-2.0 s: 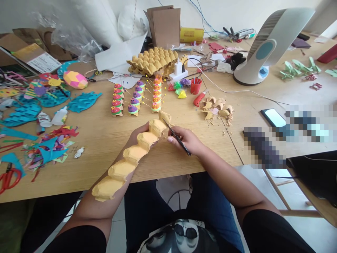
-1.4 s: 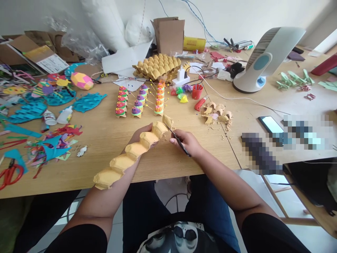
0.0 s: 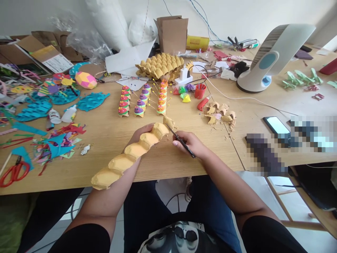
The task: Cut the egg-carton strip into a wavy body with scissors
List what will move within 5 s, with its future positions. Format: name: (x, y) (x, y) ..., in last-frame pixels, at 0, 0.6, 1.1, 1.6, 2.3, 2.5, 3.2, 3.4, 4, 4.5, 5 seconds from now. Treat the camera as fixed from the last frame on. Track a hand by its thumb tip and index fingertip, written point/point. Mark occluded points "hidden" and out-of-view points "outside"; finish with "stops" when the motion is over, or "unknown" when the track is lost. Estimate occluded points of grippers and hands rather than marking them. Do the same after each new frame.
yellow egg-carton strip: (132, 153) (133, 151) (134, 152) (142, 127) (143, 124) (142, 124) (140, 123) (138, 123) (139, 125) (137, 125) (135, 125)
black-handled scissors: (182, 142) (180, 142) (180, 141) (188, 133) (183, 134) (182, 134) stops
left hand: (154, 123)/(155, 131) (155, 123)/(158, 130) (156, 123)/(157, 131) (167, 134)/(168, 132) (150, 123)/(159, 113) (148, 120)/(158, 117) (147, 117)/(155, 116) (147, 117)/(153, 116) (152, 124)/(154, 112) stops
right hand: (171, 143)/(176, 145) (170, 143)/(176, 145) (170, 142)/(177, 144) (178, 130)/(182, 133) (175, 132)/(178, 131) (174, 133)/(177, 131) (173, 134)/(176, 137) (172, 135)/(175, 136) stops

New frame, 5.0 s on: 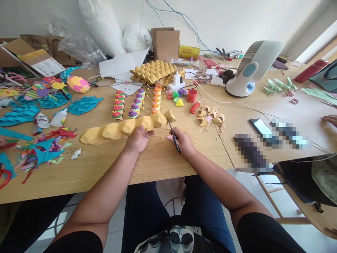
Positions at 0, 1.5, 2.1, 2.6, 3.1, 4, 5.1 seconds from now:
yellow egg-carton strip: (129, 126) (127, 130) (135, 125) (129, 125) (132, 125) (134, 122) (132, 119)
left hand: (144, 124)/(145, 114) (152, 130)/(149, 117) (154, 127)/(152, 114) (154, 131)/(149, 119) (155, 131)/(152, 120) (153, 129)/(151, 115) (151, 128)/(150, 113)
right hand: (165, 135)/(169, 135) (167, 133)/(170, 137) (168, 133)/(172, 133) (168, 133)/(170, 135) (170, 131)/(172, 135) (171, 131)/(174, 136) (169, 132)/(168, 135)

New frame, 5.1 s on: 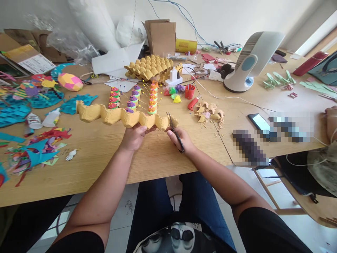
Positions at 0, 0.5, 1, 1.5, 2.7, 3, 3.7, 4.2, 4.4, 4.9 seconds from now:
yellow egg-carton strip: (127, 117) (129, 117) (123, 115) (110, 115) (113, 116) (112, 115) (130, 117) (142, 120) (144, 122) (145, 123)
black-handled scissors: (176, 134) (177, 133) (196, 131) (162, 137) (195, 109) (154, 136) (184, 115) (184, 122) (181, 123) (178, 125)
small yellow egg-carton offcut: hidden hidden (170, 125) (168, 129) (185, 111) stops
left hand: (148, 126)/(146, 110) (145, 124)/(145, 111) (139, 121)/(139, 109) (127, 119)/(130, 108) (128, 118)/(132, 108) (126, 118)/(131, 108) (144, 121)/(147, 116) (153, 115)/(159, 114) (148, 118)/(157, 116) (145, 121)/(156, 119)
right hand: (166, 130)/(166, 133) (167, 130)/(171, 136) (186, 126)/(190, 135) (154, 127)/(152, 135) (187, 107)/(191, 105) (145, 130)/(149, 130) (174, 120)/(177, 113) (176, 124)/(176, 118) (173, 126)/(174, 119) (170, 129)/(173, 120)

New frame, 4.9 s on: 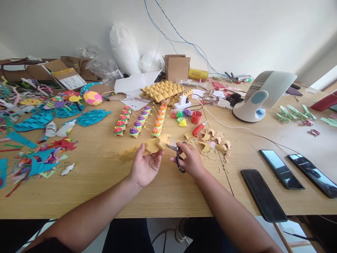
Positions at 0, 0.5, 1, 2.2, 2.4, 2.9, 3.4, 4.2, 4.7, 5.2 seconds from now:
yellow egg-carton strip: (144, 148) (145, 149) (147, 149) (147, 149) (147, 149) (146, 149) (146, 148) (140, 150) (137, 150) (137, 152)
left hand: (145, 144)/(156, 144) (147, 145)/(157, 144) (147, 144)/(158, 143) (147, 144)/(158, 144) (147, 143)/(158, 143) (147, 144)/(158, 143) (147, 142)/(157, 143) (153, 147)/(159, 142) (153, 149)/(157, 145) (158, 152)/(157, 143)
right hand: (169, 157)/(173, 147) (169, 157)/(174, 145) (168, 157)/(173, 145) (169, 157)/(174, 147) (169, 156)/(174, 147) (171, 155)/(175, 146) (174, 151)/(177, 145) (172, 154)/(176, 148) stops

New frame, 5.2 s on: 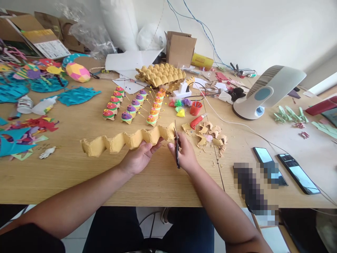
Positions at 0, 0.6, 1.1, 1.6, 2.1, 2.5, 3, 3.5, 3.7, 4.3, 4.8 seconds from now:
yellow egg-carton strip: (129, 140) (129, 142) (128, 143) (128, 142) (127, 144) (125, 145) (125, 144) (125, 145) (125, 144) (127, 139) (126, 137)
black-handled scissors: (176, 144) (178, 143) (178, 143) (183, 142) (178, 143) stops
left hand: (153, 142)/(152, 132) (153, 144)/(153, 132) (154, 144)/(151, 128) (152, 144)/(149, 128) (153, 146)/(150, 132) (153, 147)/(150, 134) (152, 146)/(149, 133) (152, 147)/(149, 133) (151, 147)/(149, 133) (147, 144)/(150, 129) (145, 143)/(148, 129)
right hand: (168, 144)/(171, 136) (168, 143)/(174, 139) (169, 142)/(174, 142) (175, 139)/(177, 137) (173, 143)/(174, 138) stops

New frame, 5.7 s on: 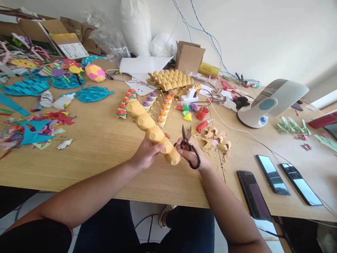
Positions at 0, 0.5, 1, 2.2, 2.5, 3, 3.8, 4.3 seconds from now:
yellow egg-carton strip: (153, 131) (169, 162) (158, 153) (148, 136) (143, 134) (146, 134) (149, 134) (151, 134)
black-handled scissors: (188, 147) (199, 140) (207, 139) (192, 145) (190, 143) (179, 146) (178, 147) (177, 149)
left hand: (164, 144)/(163, 130) (169, 174)/(176, 172) (159, 135)/(164, 157) (163, 136)/(167, 136) (159, 132)/(165, 132) (151, 128)/(163, 132) (150, 128)/(163, 132) (152, 129)/(166, 134)
right hand: (177, 151)/(178, 146) (196, 137)/(192, 133) (198, 139)/(199, 132) (176, 148)/(182, 143) (178, 144)/(182, 135) (173, 149)/(177, 137) stops

